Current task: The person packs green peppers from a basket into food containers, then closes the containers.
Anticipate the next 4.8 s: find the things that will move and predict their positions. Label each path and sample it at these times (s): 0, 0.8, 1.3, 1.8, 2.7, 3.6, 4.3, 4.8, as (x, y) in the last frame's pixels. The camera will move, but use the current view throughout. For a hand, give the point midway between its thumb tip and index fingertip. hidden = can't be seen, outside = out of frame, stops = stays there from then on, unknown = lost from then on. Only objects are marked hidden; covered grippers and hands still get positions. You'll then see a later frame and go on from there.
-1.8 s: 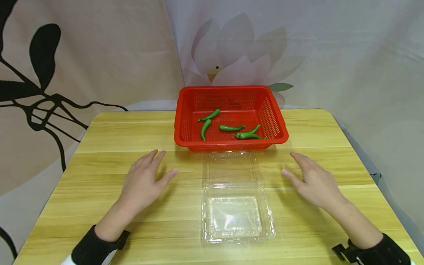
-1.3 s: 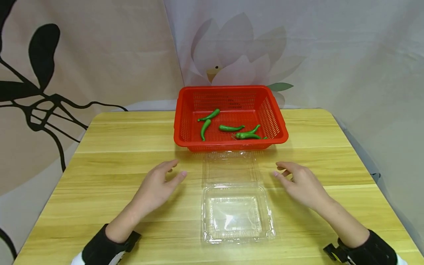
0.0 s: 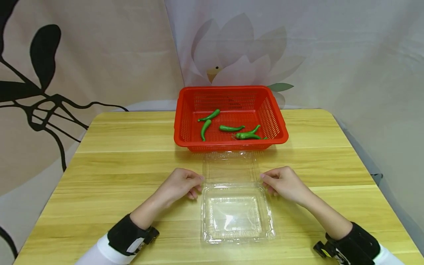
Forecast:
clear plastic clamshell container: (234, 196) (235, 201) (235, 202) (233, 200) (231, 191) (226, 188) (216, 184) (209, 181)
left hand: (202, 181) (202, 187) (202, 191) (201, 187) (201, 183) (197, 181) (187, 179) (180, 178)
right hand: (257, 179) (257, 186) (259, 190) (258, 188) (256, 180) (250, 175) (249, 173) (253, 166)

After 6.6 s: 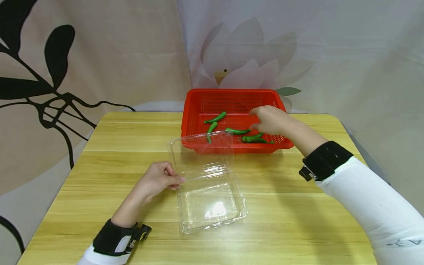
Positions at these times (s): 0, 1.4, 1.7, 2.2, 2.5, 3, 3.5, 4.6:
green pepper: (254, 140) (253, 136) (251, 126) (252, 113) (254, 110) (252, 112) (244, 125) (213, 179)
right hand: (247, 123) (249, 137) (248, 130) (247, 115) (248, 113) (247, 115) (237, 128) (207, 183)

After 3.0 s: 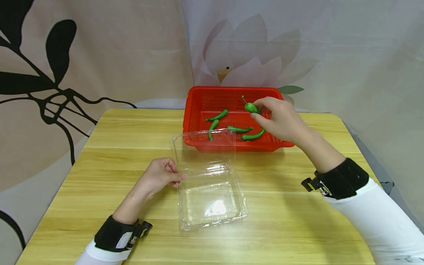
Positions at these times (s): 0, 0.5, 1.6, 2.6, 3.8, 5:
green pepper: (255, 110) (246, 123) (215, 177) (212, 193) (215, 194) (215, 194)
right hand: (250, 114) (240, 126) (209, 181) (208, 197) (206, 183) (233, 106)

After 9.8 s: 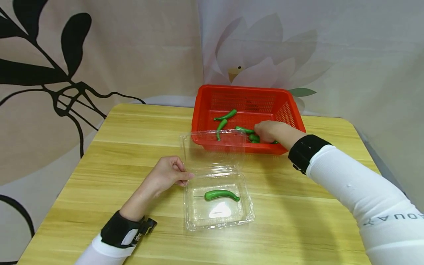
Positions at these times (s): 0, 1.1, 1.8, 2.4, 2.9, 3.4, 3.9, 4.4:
pair of green peppers: (256, 138) (258, 133) (267, 118) (265, 123) (257, 133) (242, 152) (226, 172) (216, 184)
right hand: (258, 139) (259, 138) (265, 123) (262, 128) (254, 138) (239, 157) (222, 177) (214, 189)

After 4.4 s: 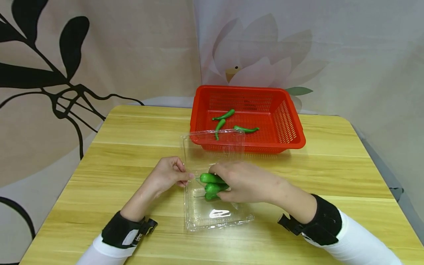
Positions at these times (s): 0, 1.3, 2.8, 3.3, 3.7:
pair of green peppers: (215, 183) (212, 205) (217, 208) stops
right hand: (213, 187) (213, 207) (218, 158) (227, 115) (233, 106)

